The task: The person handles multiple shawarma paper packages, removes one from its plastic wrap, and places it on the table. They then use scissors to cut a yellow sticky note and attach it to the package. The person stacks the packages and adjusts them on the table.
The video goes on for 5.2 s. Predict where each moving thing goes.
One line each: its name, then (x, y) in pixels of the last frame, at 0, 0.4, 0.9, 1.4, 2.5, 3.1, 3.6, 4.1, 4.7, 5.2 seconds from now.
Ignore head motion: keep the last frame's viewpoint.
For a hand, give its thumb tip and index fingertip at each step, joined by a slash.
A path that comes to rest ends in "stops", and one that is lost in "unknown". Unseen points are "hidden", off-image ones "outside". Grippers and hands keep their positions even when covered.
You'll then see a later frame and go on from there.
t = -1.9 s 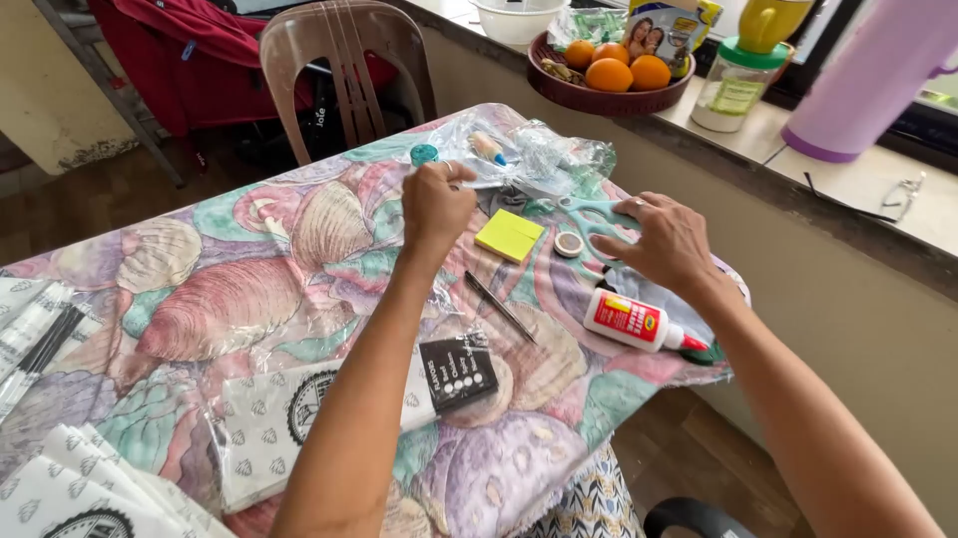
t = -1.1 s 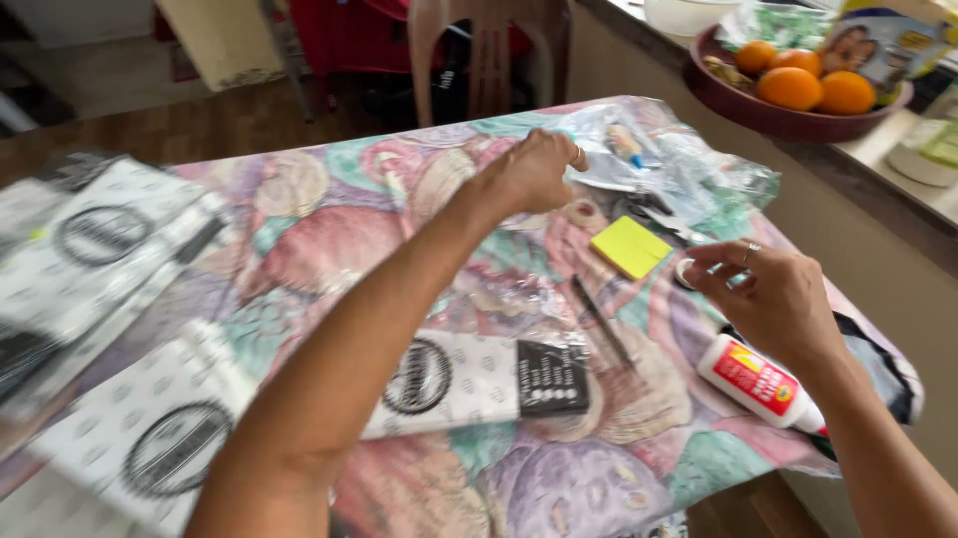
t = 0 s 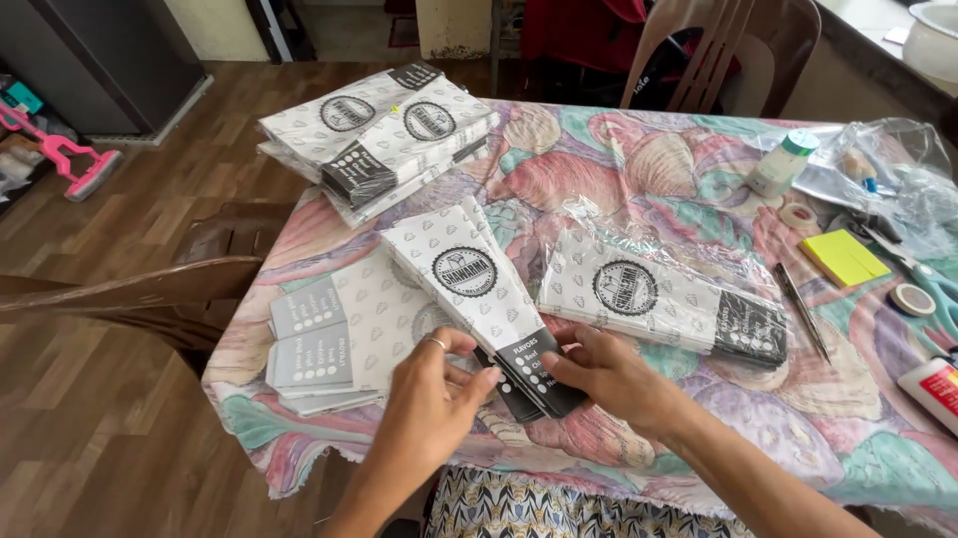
pile of plastic-wrapped shawarma wrapper packs: (382, 131) (382, 131) (382, 131) (375, 139) (370, 124) (343, 115) (382, 318) (395, 283) stops
thin loose stack of shawarma wrappers: (482, 303) (458, 316) (509, 386) stops
left hand: (493, 374)/(475, 353) (451, 364)/(437, 349) (333, 117)/(314, 170) (340, 120)/(314, 162) (331, 111)/(303, 135) (302, 133)/(291, 136) unknown
right hand: (552, 359)/(541, 353) (519, 401)/(522, 360) (481, 119)/(508, 131) (454, 99)/(482, 128) (450, 82)/(478, 106) (456, 92)/(463, 107) (512, 282)/(527, 299) (463, 131)/(474, 125) (459, 140)/(489, 127) (463, 148)/(477, 139)

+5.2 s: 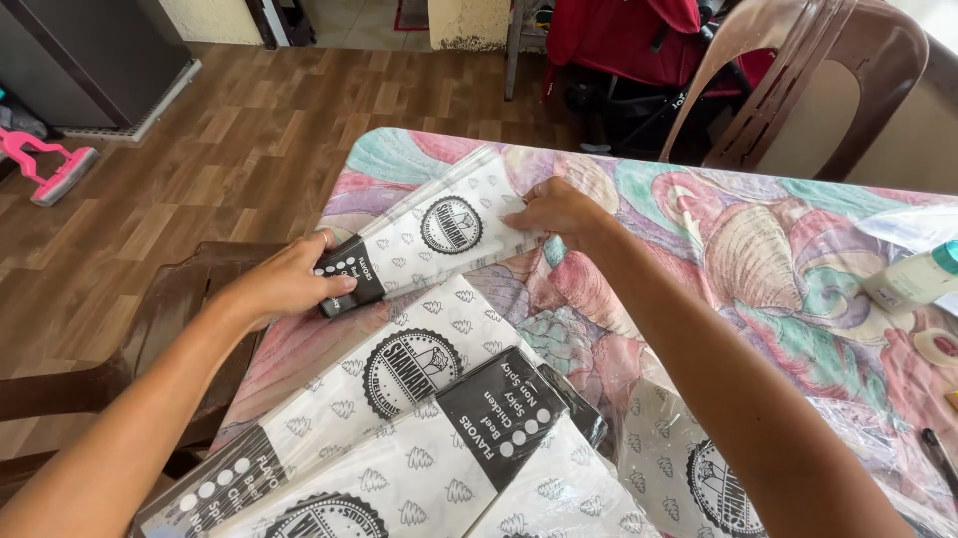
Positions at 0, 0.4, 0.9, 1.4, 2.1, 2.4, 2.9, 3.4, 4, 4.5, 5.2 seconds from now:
thick stack of shawarma wrappers: (427, 236) (436, 252) (892, 321) outside outside outside outside outside outside outside outside
left hand: (350, 286)/(338, 253) (346, 315)/(337, 266) (630, 352)/(626, 223) outside outside outside outside outside outside outside outside
right hand: (501, 226)/(516, 207) (501, 255)/(506, 224) outside outside outside outside outside outside outside outside outside

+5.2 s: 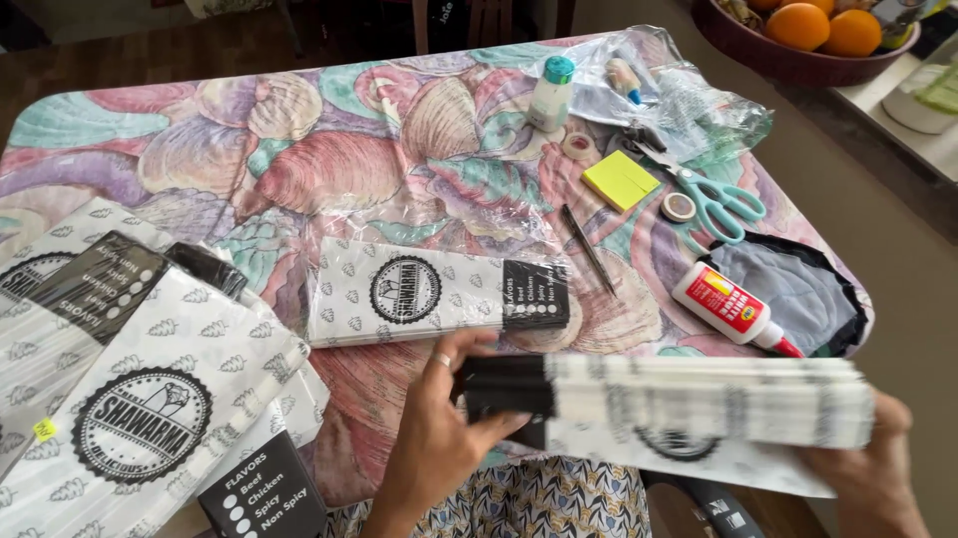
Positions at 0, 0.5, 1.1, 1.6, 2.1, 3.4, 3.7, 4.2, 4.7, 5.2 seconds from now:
clear plastic bag of shawarma wrappers: (437, 291) (437, 291) (437, 291) (437, 291) (437, 291) (467, 278) (461, 307) (509, 189) (514, 169) (509, 190)
thick stack of shawarma wrappers: (659, 407) (750, 284) (658, 220) (626, 220) (573, 209) (480, 210) (471, 225) (466, 122) (451, 169) (450, 198)
left hand: (523, 413)/(495, 338) (541, 221)/(546, 211) (489, 216)/(522, 184) (517, 185)/(539, 183) (539, 163)/(554, 167) (533, 204)/(481, 161) (525, 217)/(482, 195) (541, 94)/(526, 57) (444, 120)/(398, 8) (566, 131)/(547, 44)
right hand: (784, 425)/(805, 412) (832, 312)/(860, 334) (742, 229)/(770, 229) (702, 216)/(696, 189) (630, 211)/(631, 192) (544, 196)/(545, 185) (552, 207)/(553, 196) (557, 151)/(570, 79) (538, 134)/(533, 19) (551, 102)/(553, 5)

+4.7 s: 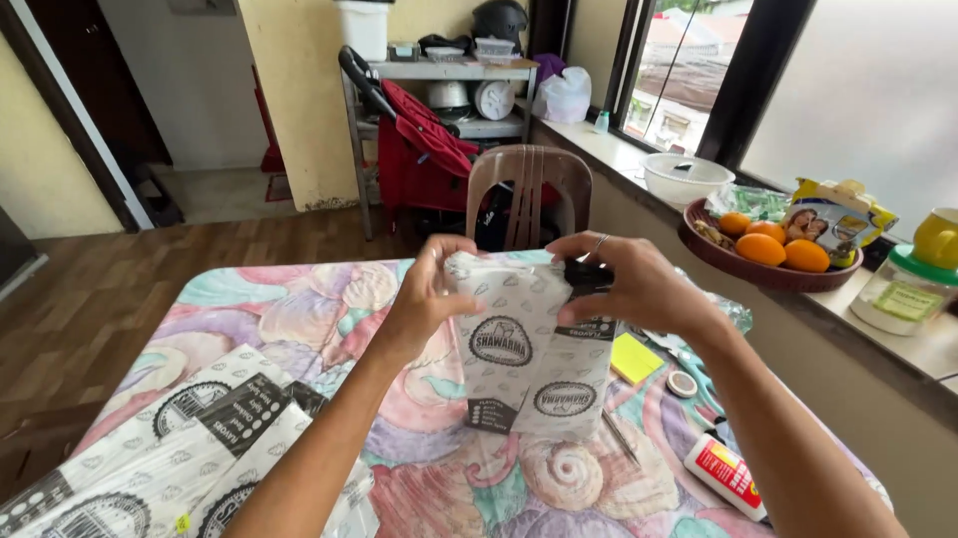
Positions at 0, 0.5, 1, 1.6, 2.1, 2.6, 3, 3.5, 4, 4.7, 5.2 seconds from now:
clear plastic bag of shawarma wrappers: (539, 347) (527, 361) (531, 380) (686, 432) outside outside outside outside outside outside (557, 516)
thick stack of shawarma wrappers: (497, 344) (495, 363) (485, 380) (625, 478) outside outside (582, 519) outside (545, 495) (518, 471) (518, 450)
left hand: (495, 314)/(473, 252) (573, 324)/(560, 272) (553, 341)/(532, 296) (580, 363)/(552, 340) outside (575, 461)/(551, 466) (708, 483)/(636, 469) (613, 536)/(596, 464) (538, 464)/(557, 408) (476, 426)/(476, 359) (513, 392)/(499, 357)
right hand: (554, 326)/(551, 261) (562, 309)/(562, 260) (550, 319)/(557, 294) (768, 489)/(786, 471) outside outside outside outside/(724, 445) (666, 511)/(670, 424) (703, 480)/(712, 449) (690, 432)/(708, 412)

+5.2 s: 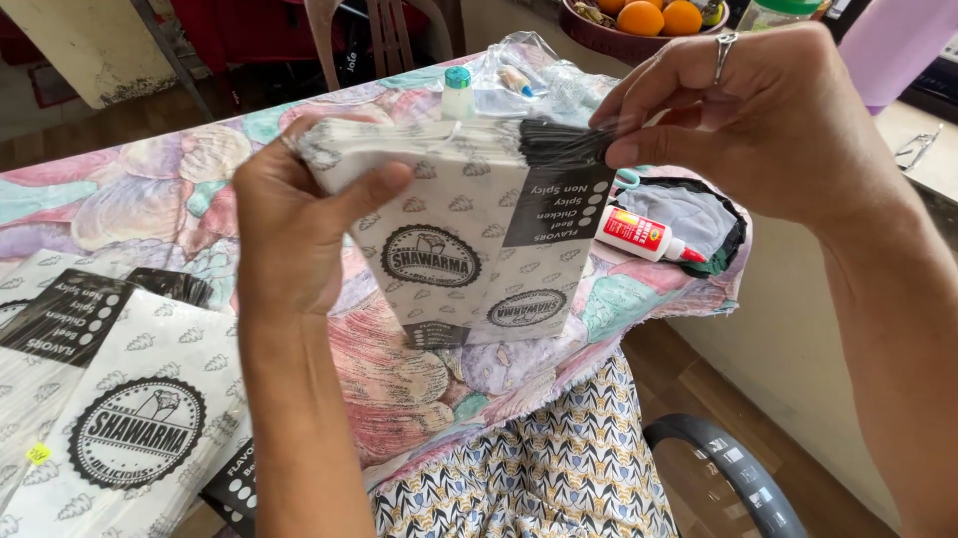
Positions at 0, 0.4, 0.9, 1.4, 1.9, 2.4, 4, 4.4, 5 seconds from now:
clear plastic bag of shawarma wrappers: (472, 236) (588, 306) (908, 423) outside outside outside outside outside (781, 451)
thick stack of shawarma wrappers: (427, 242) (521, 260) hidden hidden hidden hidden hidden hidden hidden
left hand: (401, 173)/(373, 140) (447, 148)/(394, 125) (837, 479)/(876, 350) (567, 216)/(587, 213) outside/(824, 392) (678, 528)/(659, 482) (474, 529)/outside unknown
right hand: (609, 162)/(626, 132) (689, 169)/(728, 155) outside outside outside (684, 462)/(689, 462) outside outside (723, 533)/outside

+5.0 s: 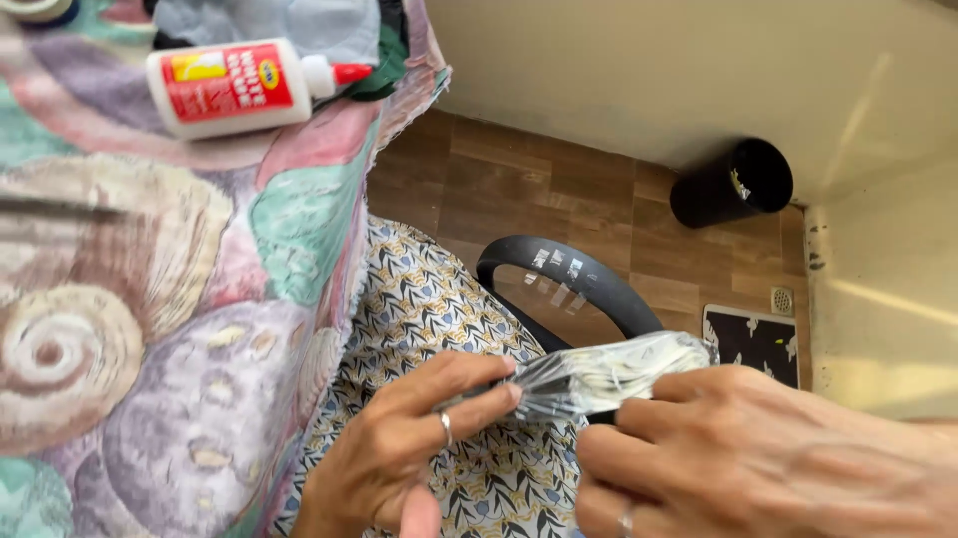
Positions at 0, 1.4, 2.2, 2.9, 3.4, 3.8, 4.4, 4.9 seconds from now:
clear plastic bag of shawarma wrappers: (591, 380) (581, 460) (568, 426) (554, 423) (557, 393) (537, 372) (467, 429) (535, 432)
left hand: (419, 533)/(517, 402) (508, 517)/(522, 491) (487, 473)/(497, 402) (517, 465)/(523, 443) (524, 446)/(506, 400) (466, 445)/(492, 361) (505, 466)/(495, 379) (509, 462)/(500, 438)
right hand: (582, 517)/(642, 507) (520, 423)/(547, 428) (488, 342)/(487, 331) (566, 326)/(573, 316) (611, 293)/(612, 292) (579, 481)/(648, 484) (544, 419)/(566, 432) (561, 384)/(538, 403)

